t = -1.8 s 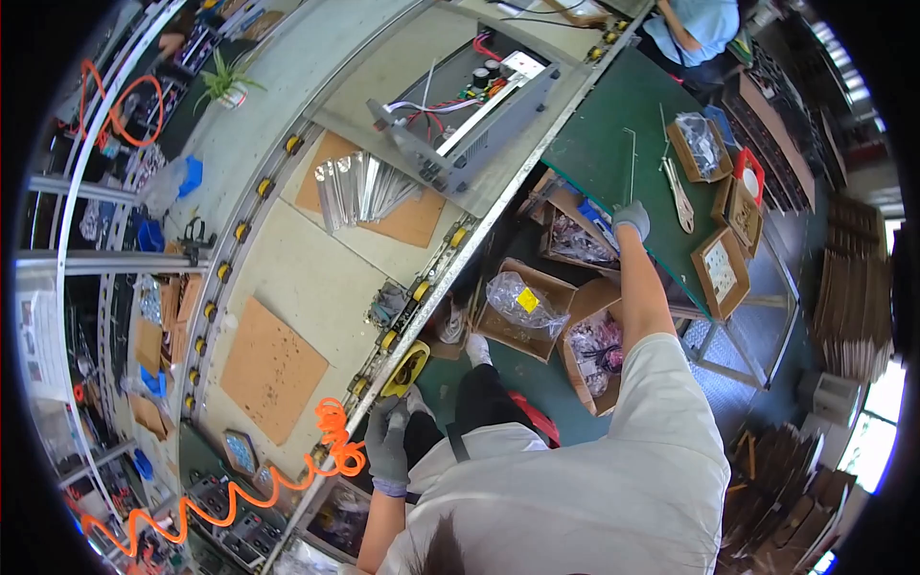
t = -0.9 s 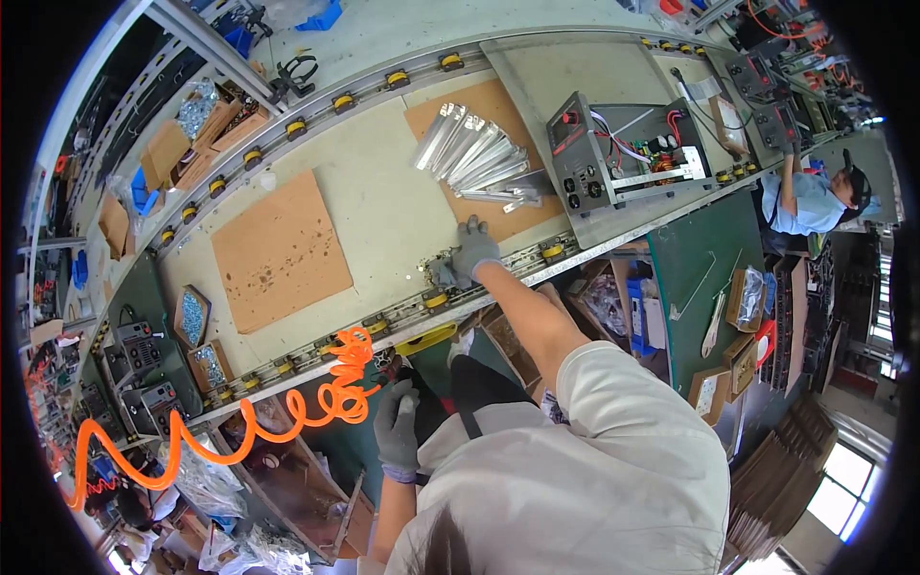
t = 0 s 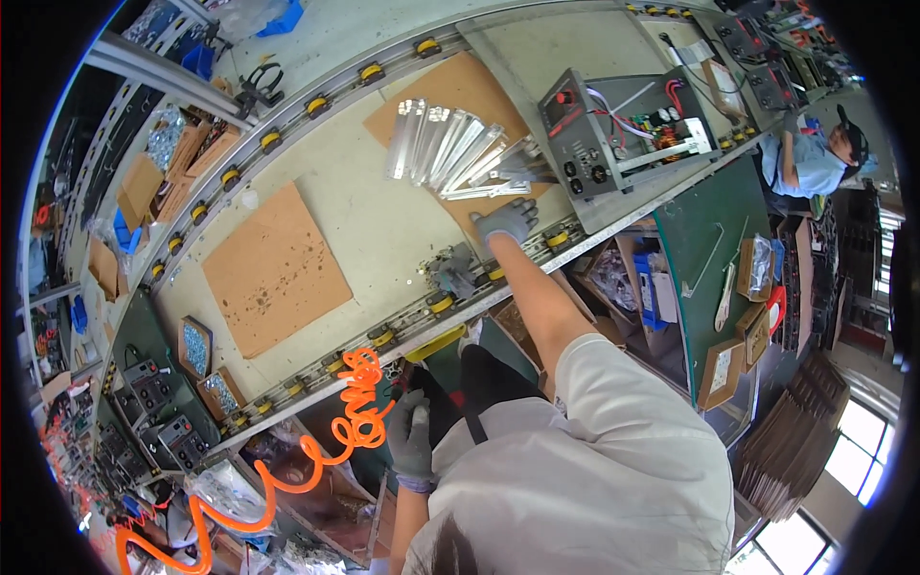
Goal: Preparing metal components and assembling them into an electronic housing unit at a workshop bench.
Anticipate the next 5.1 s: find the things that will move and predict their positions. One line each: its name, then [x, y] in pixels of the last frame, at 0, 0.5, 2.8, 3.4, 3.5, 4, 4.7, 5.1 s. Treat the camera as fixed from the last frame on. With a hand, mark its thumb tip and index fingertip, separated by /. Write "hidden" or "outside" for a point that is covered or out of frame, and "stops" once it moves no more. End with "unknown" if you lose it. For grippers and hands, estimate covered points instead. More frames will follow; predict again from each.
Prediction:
dark green pallet carrying two housings: [149, 382] [149, 382] [149, 382] [149, 382] [149, 382] [162, 394] [177, 384] [190, 369]
cardboard sheet with fanned metal strips: [459, 149] [459, 151] [357, 211] [357, 211] [357, 211] hidden hidden hidden
left hand: [420, 410]/[418, 396] [435, 315]/[432, 301] [347, 467]/[342, 447] [241, 486]/[234, 476] [256, 500]/[250, 492] [300, 523]/[299, 519] [246, 520]/[244, 520] [237, 505]/[237, 512]
right hand: [475, 214]/[526, 195] [504, 225]/[536, 188] [558, 313]/[555, 293] [329, 390]/[326, 375] [285, 390]/[281, 376] [223, 418]/[206, 414] [248, 411]/[224, 398] [265, 401]/[245, 383]

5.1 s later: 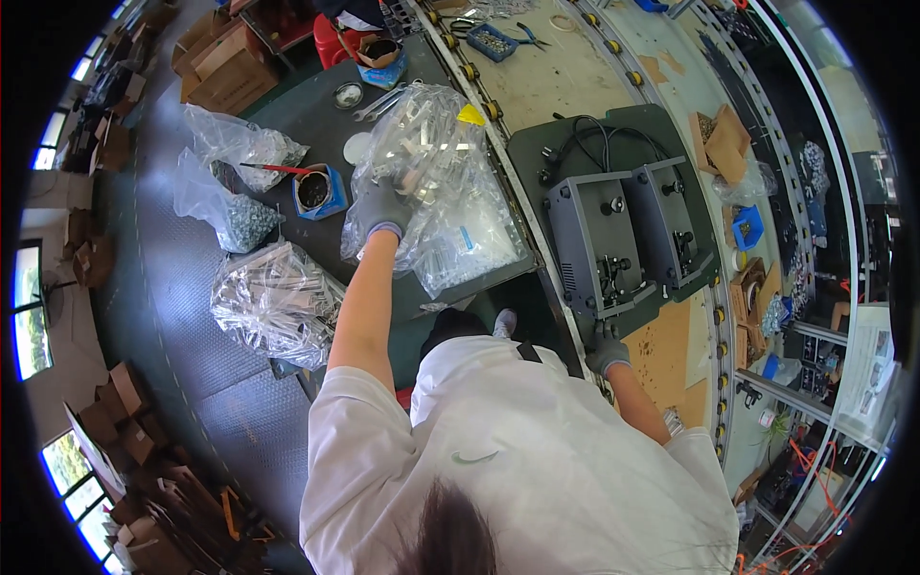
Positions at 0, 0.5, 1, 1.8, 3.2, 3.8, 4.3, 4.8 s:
bunch of bent metal strips: hidden hidden hidden [401, 204] [412, 194] [397, 207] [359, 256] [388, 265]
left hand: [414, 199]/[389, 181] [378, 185]/[371, 173] [412, 216]/[412, 200] [366, 217]/[358, 203] [360, 215]/[372, 210] [368, 259]/[360, 253] [355, 242]/[363, 232] [413, 271]/[407, 243]
right hand: [591, 354]/[601, 321] [511, 308]/[515, 303] [404, 155]/[389, 126] [406, 181]/[399, 175] [454, 193]/[452, 183] [436, 214]/[432, 201] [421, 223]/[408, 210] [426, 245]/[412, 241]

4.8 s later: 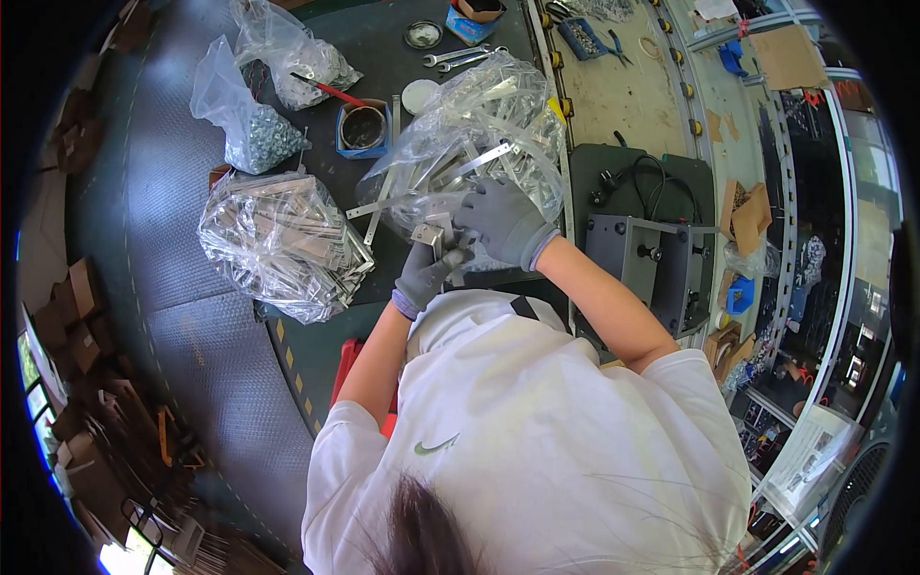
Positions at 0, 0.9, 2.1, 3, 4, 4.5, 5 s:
bunch of bent metal strips: [430, 239] [436, 267] [498, 227] [503, 240] [512, 268] stops
left hand: [457, 254]/[455, 221] [428, 244]/[440, 242] [493, 278]/[484, 265] [495, 283]/[486, 274] [481, 305]/[484, 294] [482, 302]/[478, 301] [481, 306]/[476, 304]
right hand: [480, 232]/[466, 223] [431, 278]/[413, 259] [557, 210]/[540, 211] [569, 218]/[552, 228] [551, 236]/[528, 238] [555, 259]/[529, 253] [545, 249]/[516, 242]

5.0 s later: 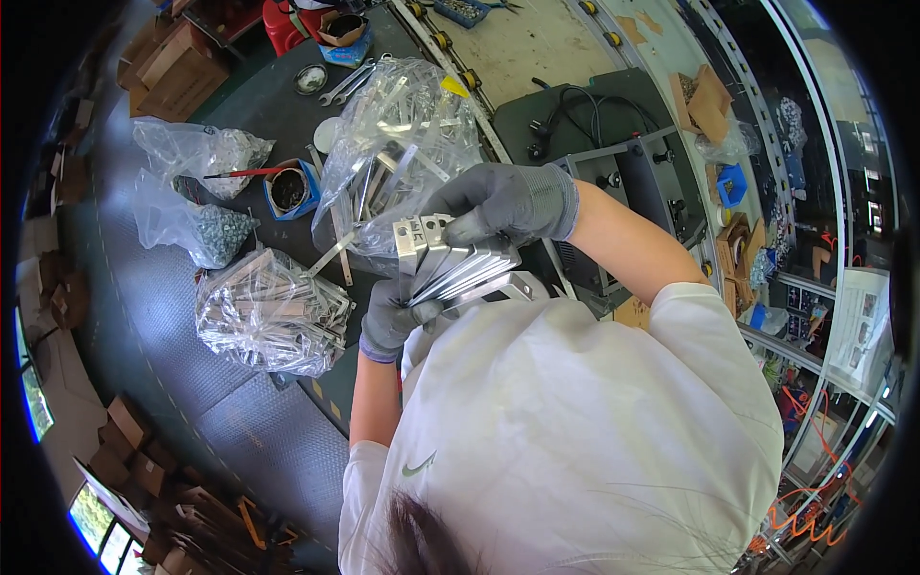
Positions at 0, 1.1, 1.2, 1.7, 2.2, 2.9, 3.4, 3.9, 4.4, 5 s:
red-handled brush: [246, 172] [246, 172] [246, 172] [246, 172] [246, 172] [246, 172] [246, 172] [246, 172] [246, 172] [245, 148]
bunch of bent metal strips: [446, 267] [449, 277] [451, 278] [448, 281] [423, 274] [349, 268] [368, 301] [359, 344] [304, 358] [253, 353]
left hand: [438, 307]/[437, 306] [436, 316]/[435, 311] [441, 318]/[441, 312] [437, 317]/[438, 308] [430, 318]/[406, 243] [385, 308]/[374, 278] [394, 350]/[379, 305] [409, 379]/[389, 347] [353, 393]/[337, 371] [287, 382]/[281, 363]
right hand: [448, 236]/[427, 239] [414, 232]/[400, 228] [417, 242]/[412, 243] [432, 257]/[417, 257] [385, 186]/[396, 233] [430, 242]/[439, 266] [476, 248]/[484, 266] [444, 281]/[443, 293] [358, 200]/[361, 209] [252, 155]/[252, 145]

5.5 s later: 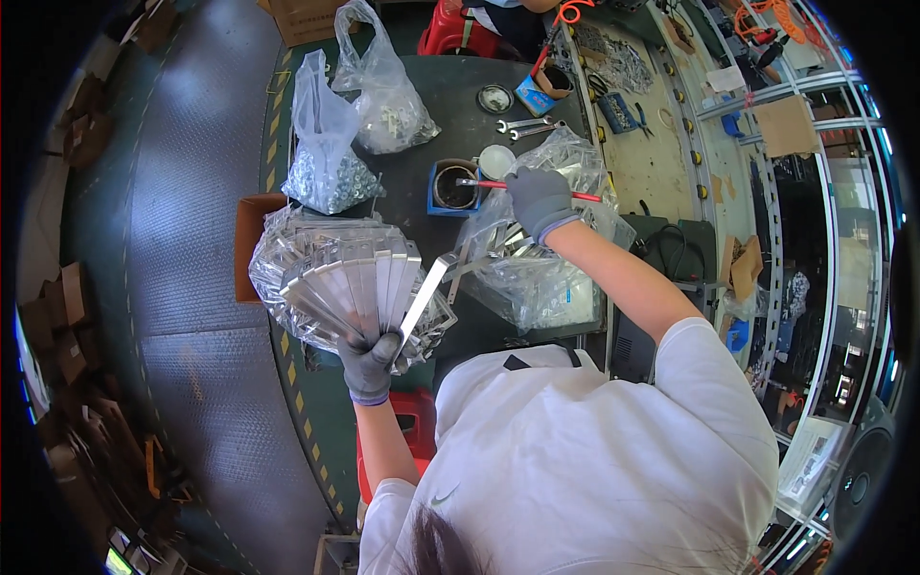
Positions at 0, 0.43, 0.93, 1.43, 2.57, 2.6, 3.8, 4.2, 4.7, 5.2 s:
red-handled brush: [525, 188] [519, 189] [515, 192] [565, 236] [614, 220] [612, 222] [603, 240] [595, 238] [523, 175] [516, 177]
bunch of bent metal strips: [365, 295] [372, 295] [362, 282] [358, 262] [430, 287] [432, 288] [437, 297] [439, 294] [425, 295] [418, 291]
left hand: [394, 339]/[382, 315] [404, 338]/[391, 315] [395, 324]/[382, 298] [387, 314]/[385, 296] [454, 335]/[439, 328] [455, 335]/[438, 332] [461, 341]/[447, 344] [460, 339]/[449, 346] [447, 340]/[433, 346] [437, 338]/[431, 342]
right hand: [517, 191]/[517, 185] [501, 191]/[503, 190] [522, 194]/[520, 209] [580, 244]/[573, 229] [618, 230]/[612, 210] [620, 226]/[614, 209] [608, 249]/[600, 224] [601, 245]/[594, 222] [515, 179]/[514, 175] [505, 179]/[507, 176]

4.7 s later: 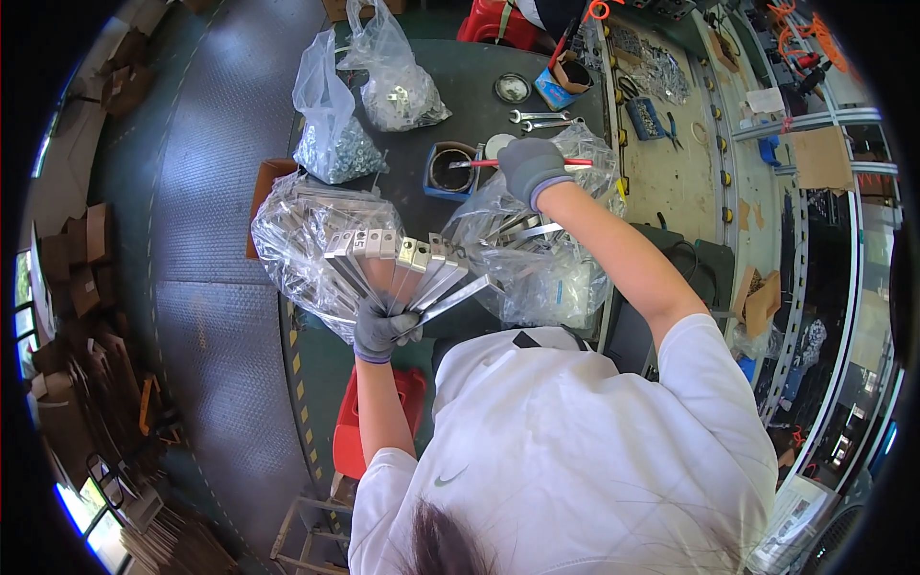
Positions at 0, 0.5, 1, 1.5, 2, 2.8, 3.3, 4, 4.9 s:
red-handled brush: [517, 164] [514, 167] [533, 182] [553, 214] [560, 210] [557, 213] [555, 208] [531, 202] [522, 169]
bunch of bent metal strips: [400, 270] [395, 266] [398, 246] [402, 252] [415, 258] [433, 271] [437, 277] stops
left hand: [414, 318]/[401, 321] [407, 314]/[401, 317] [409, 296]/[403, 297] [415, 301]/[410, 303] [427, 308]/[422, 307] [435, 315]/[431, 311] [436, 321]/[433, 316] [434, 320]/[433, 316] [432, 317]/[436, 309]
right hand: [511, 168]/[512, 164] [503, 167]/[508, 165] [556, 190]/[543, 191] [581, 219]/[567, 201] [585, 215]/[577, 194] [583, 218]/[573, 197] [594, 209]/[572, 198] [551, 208]/[544, 183] [544, 173]/[533, 158]

